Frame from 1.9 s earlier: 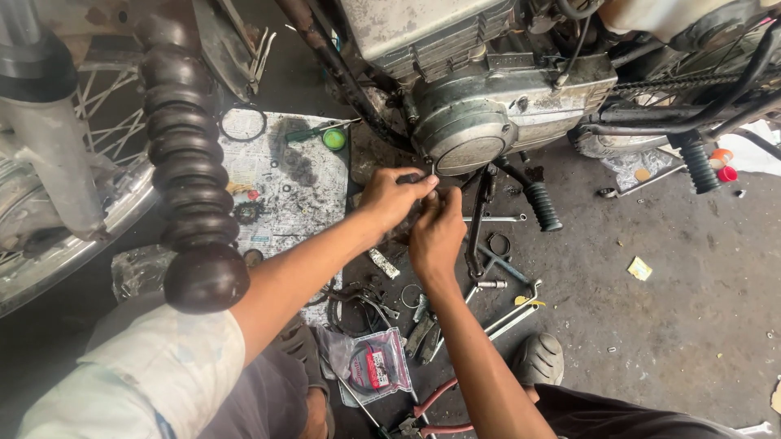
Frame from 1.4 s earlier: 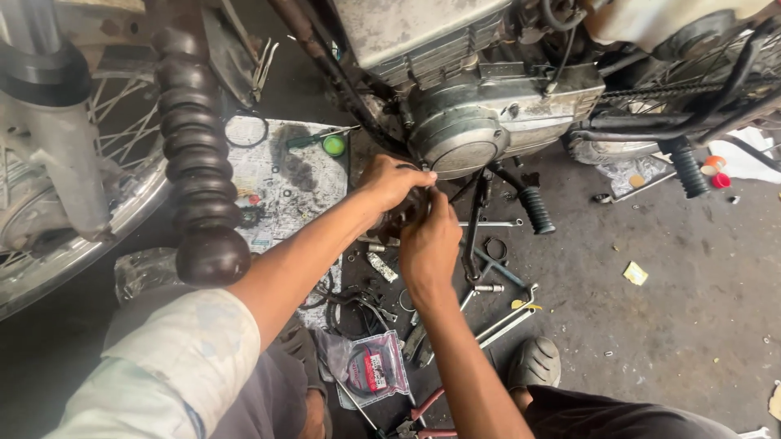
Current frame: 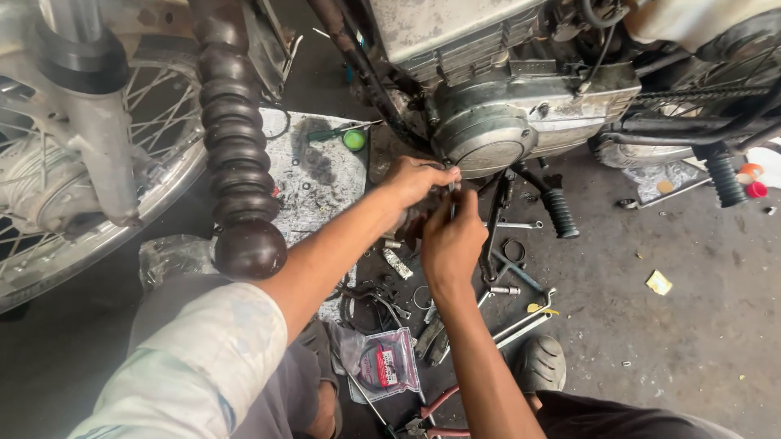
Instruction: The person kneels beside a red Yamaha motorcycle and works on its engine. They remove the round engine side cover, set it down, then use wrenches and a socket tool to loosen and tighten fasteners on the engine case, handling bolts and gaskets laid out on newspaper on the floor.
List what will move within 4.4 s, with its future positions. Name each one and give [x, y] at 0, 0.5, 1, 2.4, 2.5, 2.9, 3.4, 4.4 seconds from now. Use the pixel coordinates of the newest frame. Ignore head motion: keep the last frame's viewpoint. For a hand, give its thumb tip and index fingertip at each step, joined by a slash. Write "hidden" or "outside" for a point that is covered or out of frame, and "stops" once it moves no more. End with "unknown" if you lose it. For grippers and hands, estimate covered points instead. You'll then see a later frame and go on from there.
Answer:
left hand: [458, 172]/[455, 182] [448, 170]/[446, 182] [453, 174]/[464, 179] [468, 170]/[467, 185] [466, 174]/[462, 189] [466, 168]/[462, 175] [461, 168]/[462, 176] [459, 175]/[445, 161]
right hand: [446, 194]/[451, 196] [447, 195]/[451, 191] [463, 187]/[466, 199] [474, 189]/[485, 182] [471, 194]/[479, 184] [476, 189]/[485, 175] [477, 183]/[482, 178] [424, 203]/[414, 185]

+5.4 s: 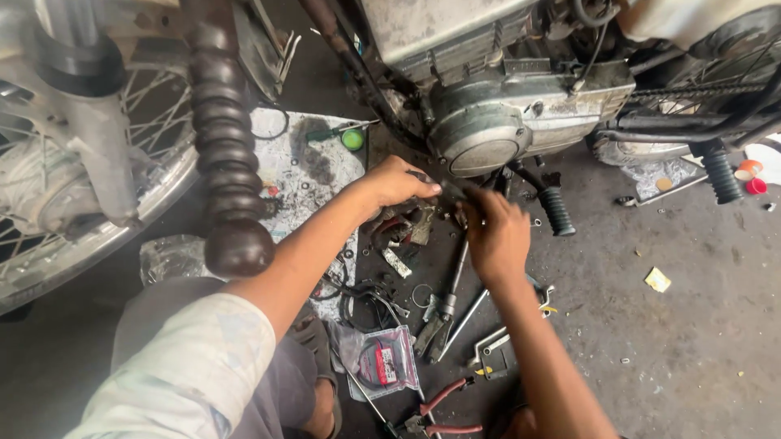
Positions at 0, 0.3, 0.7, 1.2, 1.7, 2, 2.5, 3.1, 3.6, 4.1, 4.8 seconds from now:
dark metal T-handle wrench: [447, 190] [449, 173] [445, 172] [443, 176] [447, 176] [447, 178] [446, 186] [446, 182] [451, 172] [450, 169] [443, 175]
left hand: [438, 189]/[434, 187] [444, 176]/[443, 180] [443, 168]/[449, 179] [442, 171]/[448, 181] [444, 173]/[443, 180] [439, 175]/[438, 184] [446, 171]/[437, 176] [439, 180]/[438, 177] [446, 171]/[443, 174] [446, 169]/[442, 176] [439, 178]/[437, 171]
right hand: [466, 203]/[471, 189] [464, 179]/[469, 170] [467, 172]/[457, 162] [467, 193]/[465, 170] [458, 182]/[462, 183] [454, 181]/[456, 180] [446, 184]/[440, 191] [464, 196]/[465, 192] [464, 180]/[467, 176] [462, 178]/[467, 180] [449, 185]/[446, 188]

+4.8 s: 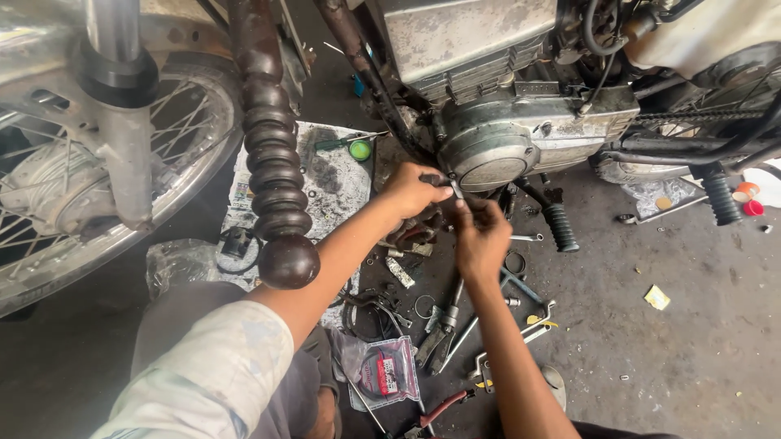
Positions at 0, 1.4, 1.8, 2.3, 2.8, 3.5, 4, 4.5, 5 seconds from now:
left hand: [451, 192]/[448, 185] [460, 182]/[459, 189] [461, 184]/[460, 194] [462, 181]/[456, 185] [463, 182]/[445, 173] [449, 166]/[427, 172] [449, 191]/[444, 189] [461, 187]/[456, 191] [454, 183]/[447, 189]
right hand: [461, 200]/[458, 203] [484, 198]/[485, 178] [477, 200]/[485, 180] [474, 192]/[478, 198] [468, 193]/[464, 206] [464, 196]/[474, 197] [476, 203]/[482, 201] [475, 190]/[484, 190] [474, 202]/[484, 177]

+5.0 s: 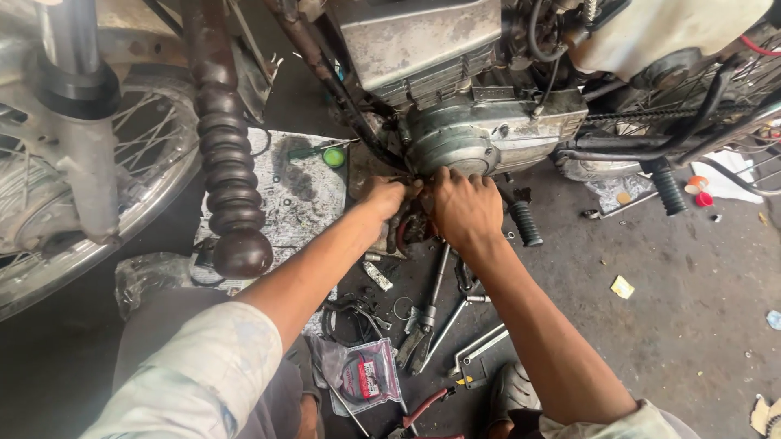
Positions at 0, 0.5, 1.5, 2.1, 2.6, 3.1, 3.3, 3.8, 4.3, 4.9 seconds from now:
dark metal T-handle wrench: [423, 183] [431, 187] [418, 192] [434, 188] [430, 183] [435, 192] [423, 207] [435, 194] [431, 189] [436, 196]
left hand: [424, 185]/[417, 191] [433, 182]/[423, 187] [407, 190]/[397, 185] [425, 185]/[421, 190] [425, 183]/[423, 187] [436, 182]/[420, 173] [433, 192]/[425, 198] [430, 194]/[426, 191] [432, 187]/[428, 195] [430, 183]/[424, 189]
right hand: [443, 202]/[450, 177] [436, 196]/[440, 202] [438, 202]/[431, 211] [437, 194]/[448, 198] [431, 192]/[451, 186] [434, 194]/[425, 207] [421, 206]/[410, 205] [444, 201]/[441, 212] [444, 207]/[456, 188] [435, 194]/[435, 205]

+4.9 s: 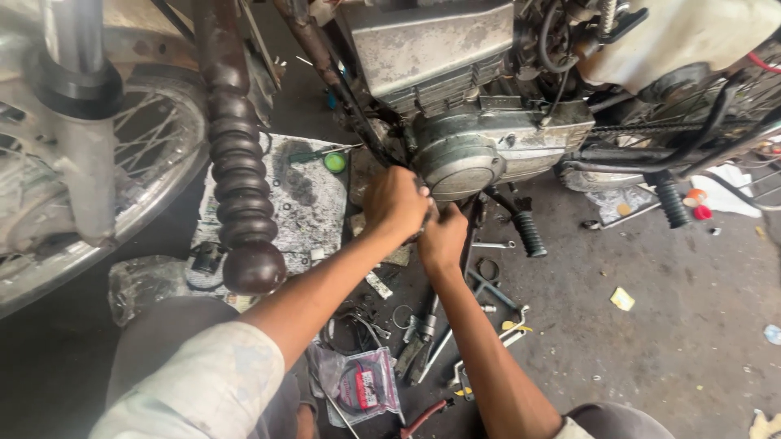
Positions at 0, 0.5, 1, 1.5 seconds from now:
right hand: [429, 200]/[429, 211] [424, 214]/[406, 200] [439, 206]/[451, 205] [436, 216]/[449, 195]

